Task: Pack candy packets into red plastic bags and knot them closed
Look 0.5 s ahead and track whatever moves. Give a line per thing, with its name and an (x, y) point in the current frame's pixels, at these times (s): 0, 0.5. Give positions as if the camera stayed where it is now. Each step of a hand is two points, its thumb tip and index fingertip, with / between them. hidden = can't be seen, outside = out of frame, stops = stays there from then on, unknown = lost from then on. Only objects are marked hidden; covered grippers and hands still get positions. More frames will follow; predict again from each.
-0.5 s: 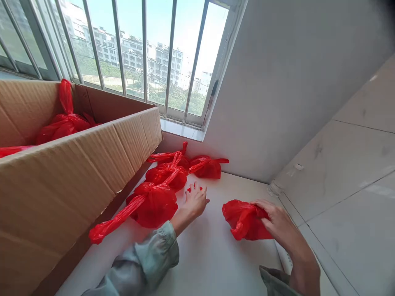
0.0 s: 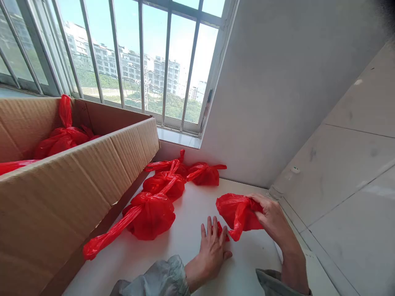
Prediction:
knotted red plastic bag: (241, 212) (200, 193)
left hand: (232, 254)/(226, 227) (224, 257)/(224, 236)
right hand: (257, 210)/(240, 199) (211, 191)/(203, 176)

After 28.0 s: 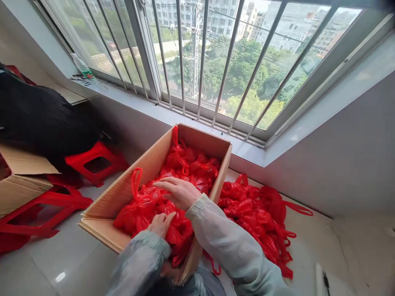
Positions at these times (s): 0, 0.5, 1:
filled red plastic bag: (273, 205) (275, 197) (283, 172)
right hand: (165, 197)/(154, 187) (274, 197)/(278, 195) (295, 177)/(286, 167)

